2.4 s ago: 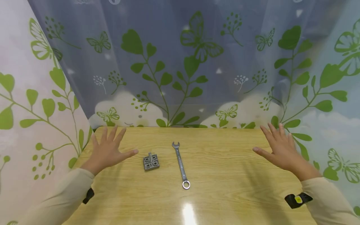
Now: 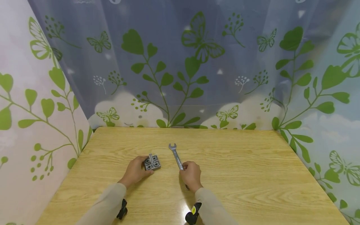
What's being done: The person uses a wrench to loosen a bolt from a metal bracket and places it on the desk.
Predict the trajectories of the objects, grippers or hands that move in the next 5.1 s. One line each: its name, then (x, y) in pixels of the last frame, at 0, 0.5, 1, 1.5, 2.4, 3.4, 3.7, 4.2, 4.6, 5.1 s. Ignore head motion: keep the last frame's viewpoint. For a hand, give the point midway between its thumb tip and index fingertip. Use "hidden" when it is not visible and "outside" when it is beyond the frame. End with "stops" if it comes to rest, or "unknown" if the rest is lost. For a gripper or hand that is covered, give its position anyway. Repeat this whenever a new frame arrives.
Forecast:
gray metal bracket with bolt: (152, 162) (152, 162) (150, 162) (152, 159) (151, 151) stops
left hand: (153, 161) (153, 161) (151, 160) (154, 158) (152, 150) (155, 154) (154, 150) stops

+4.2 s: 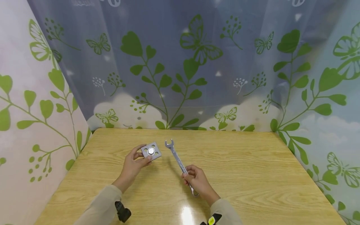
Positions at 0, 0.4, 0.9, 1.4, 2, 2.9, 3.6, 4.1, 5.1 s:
gray metal bracket with bolt: (151, 151) (150, 152) (151, 153) (154, 153) (153, 151) (153, 155) (160, 153) (162, 154) (164, 158)
silver combination wrench: (182, 166) (182, 167) (181, 169) (181, 172) (181, 174) (184, 181) (194, 177) (190, 175) (188, 176)
left hand: (150, 149) (149, 150) (152, 150) (153, 150) (149, 147) (154, 151) (161, 150) (163, 151) (166, 154)
right hand: (183, 170) (184, 170) (183, 172) (181, 174) (182, 174) (184, 179) (194, 178) (189, 172) (186, 174)

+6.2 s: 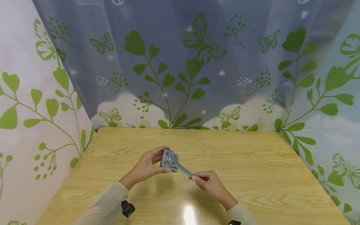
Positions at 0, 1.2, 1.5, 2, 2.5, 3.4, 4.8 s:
gray metal bracket with bolt: (169, 161) (177, 183) (173, 179) (166, 160) (166, 159) (169, 161) (172, 181)
silver combination wrench: (192, 176) (196, 166) (197, 167) (202, 167) (192, 174) (191, 177) (205, 169)
left hand: (171, 157) (178, 176) (175, 171) (168, 157) (168, 155) (171, 158) (174, 175)
right hand: (191, 174) (196, 162) (198, 164) (200, 166) (191, 173) (190, 175) (202, 167)

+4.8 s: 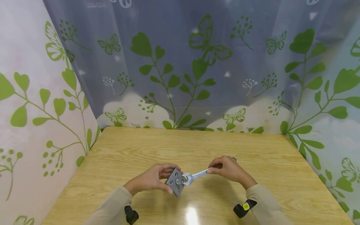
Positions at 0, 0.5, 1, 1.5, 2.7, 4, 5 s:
gray metal bracket with bolt: (176, 182) (171, 166) (170, 163) (173, 160) (180, 170) (175, 162) (171, 156)
silver combination wrench: (209, 170) (204, 174) (197, 176) (195, 176) (203, 164) (212, 164) (197, 172)
left hand: (178, 175) (174, 162) (173, 159) (174, 156) (180, 166) (175, 157) (172, 152)
right hand: (206, 168) (203, 172) (195, 174) (194, 175) (202, 161) (209, 160) (195, 170)

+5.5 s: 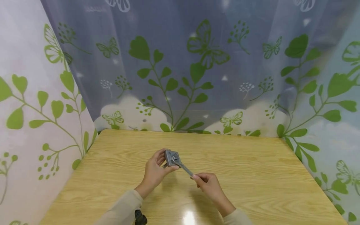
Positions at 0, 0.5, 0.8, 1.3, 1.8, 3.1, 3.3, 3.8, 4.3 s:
gray metal bracket with bolt: (172, 159) (174, 160) (177, 165) (181, 178) (182, 186) (172, 162) stops
silver combination wrench: (193, 176) (197, 173) (201, 170) (203, 168) (202, 169) (198, 176) stops
left hand: (174, 155) (174, 157) (177, 161) (181, 172) (182, 179) (172, 158) stops
right hand: (192, 174) (195, 170) (199, 167) (202, 165) (200, 166) (196, 173) stops

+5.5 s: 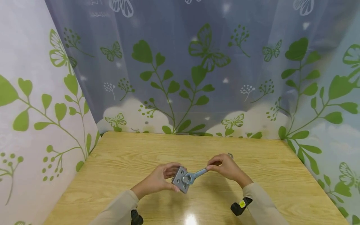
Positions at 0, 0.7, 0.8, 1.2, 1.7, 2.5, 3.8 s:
gray metal bracket with bolt: (182, 179) (173, 164) (172, 164) (172, 162) (173, 162) (174, 162) (179, 181)
silver combination wrench: (208, 169) (203, 175) (201, 177) (195, 181) (193, 182) (195, 180) (204, 166)
left hand: (182, 174) (173, 160) (173, 160) (173, 159) (174, 159) (174, 159) (178, 174)
right hand: (205, 165) (201, 174) (198, 175) (192, 178) (189, 179) (192, 177) (201, 163)

